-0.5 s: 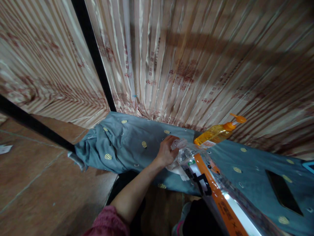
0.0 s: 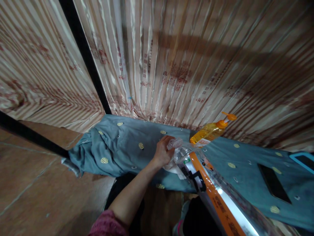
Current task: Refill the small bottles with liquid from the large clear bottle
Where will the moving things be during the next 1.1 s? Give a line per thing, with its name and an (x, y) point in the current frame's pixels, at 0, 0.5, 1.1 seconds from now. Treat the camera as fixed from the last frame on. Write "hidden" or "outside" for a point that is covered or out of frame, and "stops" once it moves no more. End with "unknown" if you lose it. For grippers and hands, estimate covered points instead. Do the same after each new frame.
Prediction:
large clear bottle with orange label: hidden (220, 199) (211, 198)

